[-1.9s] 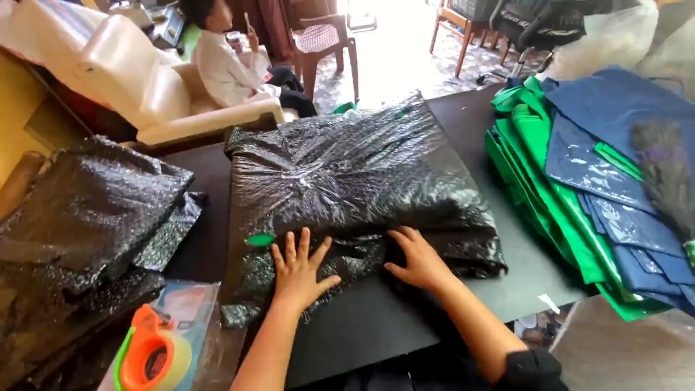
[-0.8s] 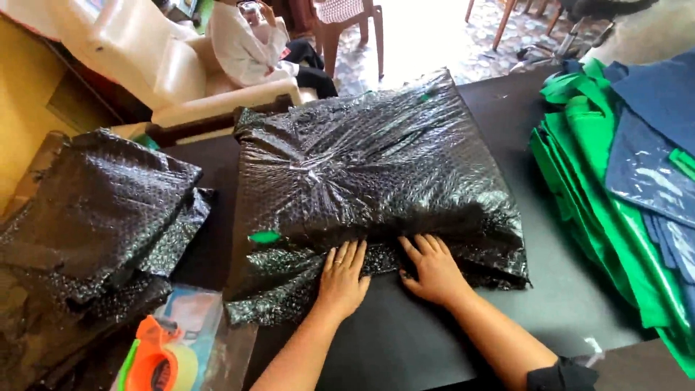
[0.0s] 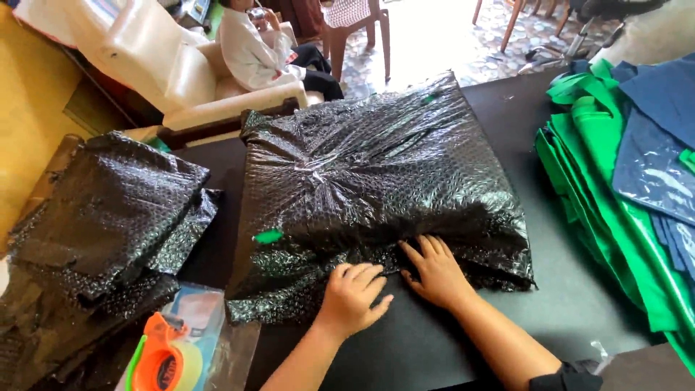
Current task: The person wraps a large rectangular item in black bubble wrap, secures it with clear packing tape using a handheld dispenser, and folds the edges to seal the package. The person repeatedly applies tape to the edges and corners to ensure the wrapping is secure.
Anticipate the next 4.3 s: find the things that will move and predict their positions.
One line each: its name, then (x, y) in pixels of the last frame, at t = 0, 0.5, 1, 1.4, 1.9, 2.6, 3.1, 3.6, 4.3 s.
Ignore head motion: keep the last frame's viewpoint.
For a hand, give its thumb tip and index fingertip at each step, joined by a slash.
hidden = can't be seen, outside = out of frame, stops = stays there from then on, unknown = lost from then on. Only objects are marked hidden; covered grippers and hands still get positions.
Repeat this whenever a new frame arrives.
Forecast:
orange tape dispenser with tape roll: (164, 356) (162, 340) (169, 324) (333, 277) (365, 286) (365, 289) (368, 285) (368, 283) (373, 288)
left hand: (389, 293)/(383, 280) (186, 338)/(125, 344) (187, 357)/(137, 313) (338, 310)/(308, 256) (377, 323)/(338, 263) (375, 316)/(342, 264) (380, 312)/(344, 261) (379, 309)/(353, 281) (376, 322)/(365, 321)
right hand: (404, 272)/(402, 241) (401, 275)/(398, 245) (401, 273)/(398, 242) (403, 294)/(398, 245) (386, 257)/(386, 228) (369, 264)/(367, 247) (370, 259)/(376, 260) (380, 252)/(390, 262) (398, 263)/(406, 266)

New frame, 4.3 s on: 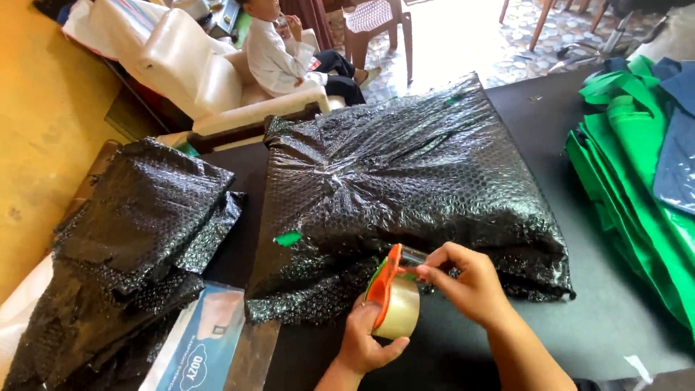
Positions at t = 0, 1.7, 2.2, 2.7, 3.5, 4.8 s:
large black bubble-wrapped package: (407, 198) (407, 198) (407, 198) (407, 198) (399, 206) (440, 229)
orange tape dispenser with tape roll: (394, 294) (392, 347) (279, 318) (192, 329) (200, 334) (200, 334)
strip of clear tape: hidden (428, 301) (433, 281) (471, 287) (581, 234) (643, 221)
left hand: (396, 328)/(385, 327) (384, 388)/(360, 378) (288, 380)/(291, 312) (224, 336)/(209, 352) (292, 267)/(267, 232) outside/(490, 353)
right hand: (419, 270)/(428, 273) (421, 278)/(442, 284) (446, 287)/(454, 285) (489, 299)/(488, 297) (506, 306)/(564, 257) (583, 266)/(618, 237)

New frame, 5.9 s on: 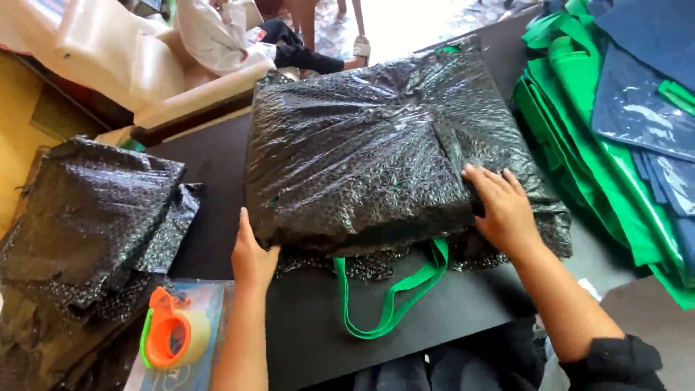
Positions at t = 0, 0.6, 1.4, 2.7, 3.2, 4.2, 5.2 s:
strip of clear tape: hidden hidden hidden (461, 348) (509, 346) (583, 312) (621, 285)
left hand: (277, 245)/(241, 210) (278, 226)/(255, 216) (359, 248)/(368, 208) (449, 339)/(456, 313) (477, 338)/(478, 341) (543, 315)/(548, 309) (325, 316)/(324, 283)
right hand: (474, 214)/(468, 166) (474, 182)/(474, 147) (454, 198)/(488, 150) (527, 388)/(473, 364) (542, 382)/(516, 351) (555, 331)/(583, 288) (610, 274)/(622, 297)

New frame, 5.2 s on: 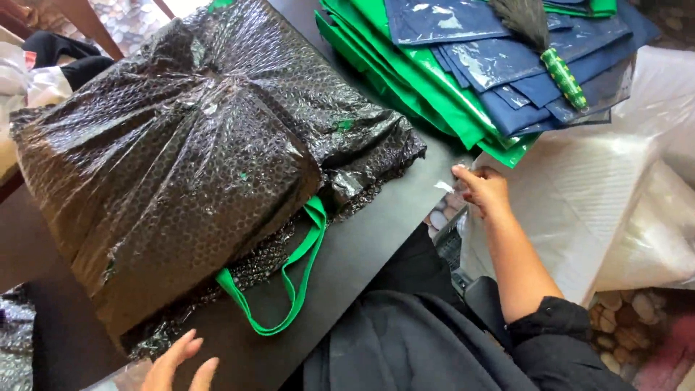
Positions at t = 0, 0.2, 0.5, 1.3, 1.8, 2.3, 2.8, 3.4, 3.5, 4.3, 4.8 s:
orange tape dispenser with tape roll: outside outside outside outside (237, 294) (233, 291) (241, 290) (262, 306) (263, 310) (279, 326) (286, 338)
strip of clear tape: hidden hidden hidden hidden hidden hidden hidden hidden hidden (294, 247) (308, 265)
right hand: (453, 168)/(468, 182) (460, 164)/(466, 171) (462, 177)/(481, 171) (303, 227)/(300, 232) (231, 263)/(228, 226) (235, 258)/(244, 253) (244, 272)/(251, 267) (268, 286)/(285, 276) (280, 265)/(302, 254) (297, 233)/(311, 222) (297, 254)/(299, 241)

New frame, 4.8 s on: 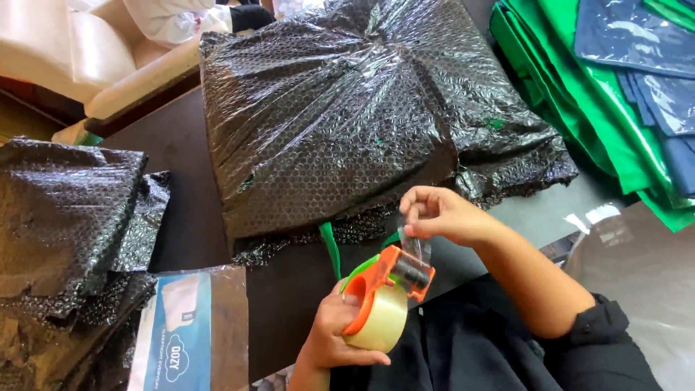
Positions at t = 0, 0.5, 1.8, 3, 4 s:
orange tape dispenser with tape roll: (383, 300) (391, 303) (371, 274) (378, 274) (380, 277)
strip of clear tape: (413, 243) (422, 251) (579, 240) (581, 233) (568, 232)
left hand: (391, 366)/(367, 336) (405, 360)/(371, 341) (392, 324)/(371, 300) (397, 324)/(376, 302) (398, 327)/(378, 305)
right hand: (406, 229)/(412, 219) (410, 244)/(409, 221) (580, 229)/(598, 256) (595, 229)/(621, 257) (571, 223)/(593, 252)

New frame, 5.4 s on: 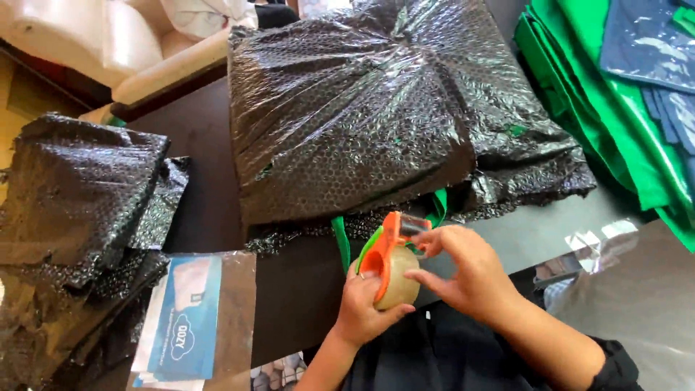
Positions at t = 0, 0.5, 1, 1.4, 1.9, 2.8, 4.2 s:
orange tape dispenser with tape roll: (388, 264) (396, 280) (393, 289) (395, 303) (384, 282) (393, 286) (399, 270)
strip of clear tape: hidden hidden (437, 240) (427, 254) (533, 268) (553, 263) (552, 257)
left hand: (414, 309)/(390, 295) (401, 331)/(379, 313) (394, 339)/(363, 322) (400, 354)/(370, 337) (388, 331)/(375, 310) (396, 333)/(383, 313) (417, 316)/(380, 304)
right hand: (412, 267)/(430, 261) (460, 242)/(491, 248) (433, 227)/(458, 226) (425, 249)/(452, 252) (548, 262)/(567, 285) (552, 253)/(556, 283) (436, 262)/(458, 260)

